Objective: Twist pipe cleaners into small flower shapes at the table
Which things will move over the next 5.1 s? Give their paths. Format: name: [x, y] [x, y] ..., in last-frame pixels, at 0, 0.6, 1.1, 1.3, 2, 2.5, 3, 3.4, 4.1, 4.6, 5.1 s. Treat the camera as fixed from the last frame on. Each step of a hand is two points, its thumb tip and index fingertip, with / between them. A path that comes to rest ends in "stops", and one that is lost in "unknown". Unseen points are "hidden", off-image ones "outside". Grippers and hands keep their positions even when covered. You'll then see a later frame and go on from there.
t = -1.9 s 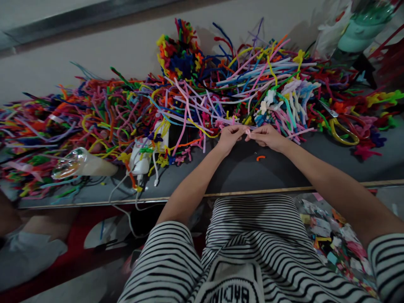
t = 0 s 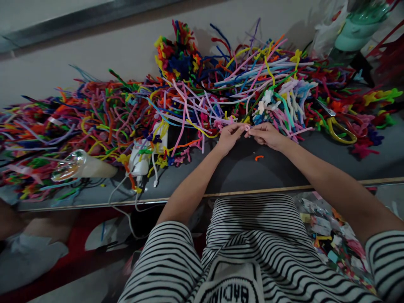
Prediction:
light pink pipe cleaner: [247, 129] [247, 129] [247, 126] [247, 125] [243, 127] [249, 129] [247, 130] [247, 135] [247, 134] [247, 135] [249, 137]
left hand: [247, 125]/[248, 127] [245, 127]/[245, 130] [247, 125]/[248, 125] [245, 124]/[248, 126] [242, 122]/[242, 131] [252, 133]/[248, 135] [247, 128]/[245, 133] [242, 131]/[248, 127] [246, 134]/[243, 139] [248, 129]/[246, 134] [243, 134]/[248, 133]
right hand: [246, 132]/[246, 137] [244, 132]/[252, 141] [246, 127]/[246, 134] [246, 127]/[247, 135] [251, 128]/[248, 127] [253, 125]/[251, 127] [248, 133]/[245, 132] [246, 134]/[249, 139] [250, 136]/[249, 137] [248, 135]/[249, 138] [247, 138]/[248, 141]

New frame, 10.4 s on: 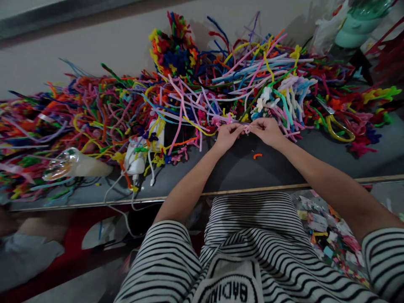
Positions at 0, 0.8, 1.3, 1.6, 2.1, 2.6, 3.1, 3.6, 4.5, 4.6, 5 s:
left hand: [246, 125]/[244, 131] [246, 124]/[244, 126] [247, 125]/[245, 129] [251, 135]/[253, 133] [246, 128]/[247, 121] [245, 130]/[250, 122] [239, 129]/[245, 125] [243, 133]/[243, 133] [239, 133]/[243, 131] [242, 133]/[243, 132] [246, 124]/[245, 132]
right hand: [245, 127]/[248, 131] [245, 127]/[245, 132] [256, 119]/[251, 118] [252, 120]/[251, 122] [246, 127]/[245, 131] [245, 123]/[247, 127] [244, 130]/[247, 136] [243, 138]/[247, 140] [244, 136]/[247, 139] [244, 136]/[247, 139] [246, 130]/[247, 133]

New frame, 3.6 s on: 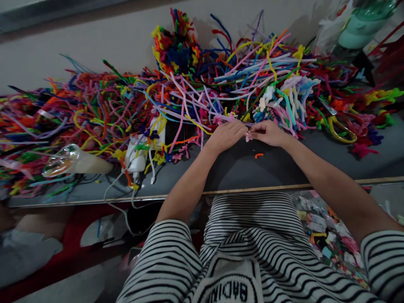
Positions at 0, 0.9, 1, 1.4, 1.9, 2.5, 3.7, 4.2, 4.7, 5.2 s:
light pink pipe cleaner: [249, 136] [248, 134] [248, 134] [248, 129] [248, 134] [248, 136] [247, 132] [247, 128] [245, 128] [240, 122]
left hand: [245, 132]/[244, 132] [241, 133]/[245, 130] [243, 133]/[245, 131] [248, 124]/[247, 132] [244, 134]/[247, 131] [241, 134]/[244, 136] [248, 128]/[244, 135] [247, 125]/[246, 130] [243, 121]/[244, 127] [241, 120]/[243, 121]
right hand: [245, 137]/[249, 140] [246, 135]/[249, 138] [246, 135]/[248, 139] [248, 130]/[249, 133] [247, 134]/[247, 137] [246, 137]/[247, 139] [246, 133]/[248, 136] [247, 128]/[248, 131] [248, 129]/[247, 131] [247, 127]/[241, 114]

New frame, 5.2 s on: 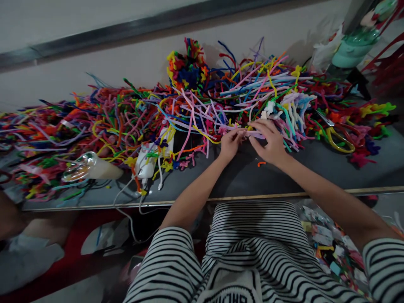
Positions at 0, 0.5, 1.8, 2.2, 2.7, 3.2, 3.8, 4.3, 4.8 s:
light pink pipe cleaner: [244, 133] [248, 135] [247, 133] [248, 139] [249, 140] [248, 137] [246, 135] [248, 135] [250, 139]
gold-handled scissors: [336, 136] [336, 136] [351, 110] [266, 149] [267, 150] [272, 143] [337, 128] [334, 134] [334, 134]
left hand: [244, 131]/[246, 131] [246, 131]/[248, 132] [245, 130]/[246, 135] [249, 130]/[245, 140] [249, 132]/[244, 142] [249, 131]/[247, 140] [245, 129]/[243, 137] [249, 132]/[247, 135] [250, 132]/[248, 134]
right hand: [250, 138]/[244, 126] outside/[160, 283] [326, 112]/[339, 123] [260, 149]/[270, 141] [264, 151]/[272, 145] [266, 142]/[279, 144] [335, 127]/[362, 126] [251, 134]/[250, 134] [246, 136]/[250, 141]

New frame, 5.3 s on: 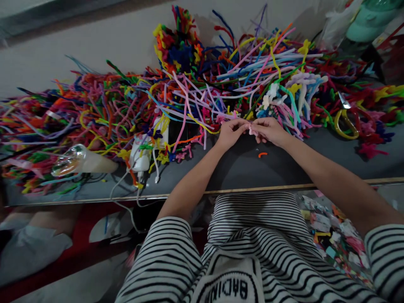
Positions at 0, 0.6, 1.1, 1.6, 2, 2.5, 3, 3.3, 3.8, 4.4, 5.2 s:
light pink pipe cleaner: [251, 129] [249, 128] [249, 128] [250, 124] [247, 122] [255, 130] [252, 122] [253, 119] [251, 123] [250, 128] [250, 124]
left hand: [253, 124]/[248, 126] [250, 120]/[247, 125] [250, 119]/[246, 128] [250, 120]/[249, 124] [246, 119]/[246, 121] [257, 132]/[259, 128] [252, 122]/[250, 116] [252, 124]/[253, 116] [238, 117]/[241, 107] [243, 127]/[247, 124] [249, 123]/[246, 129]
right hand: [246, 126]/[251, 132] [246, 125]/[249, 129] [247, 125]/[248, 128] [249, 125]/[251, 128] [261, 119]/[251, 116] [256, 120]/[253, 122] [252, 121]/[250, 128] [251, 120]/[251, 124] [250, 121]/[251, 129] [249, 126]/[250, 134] [249, 125]/[252, 130]

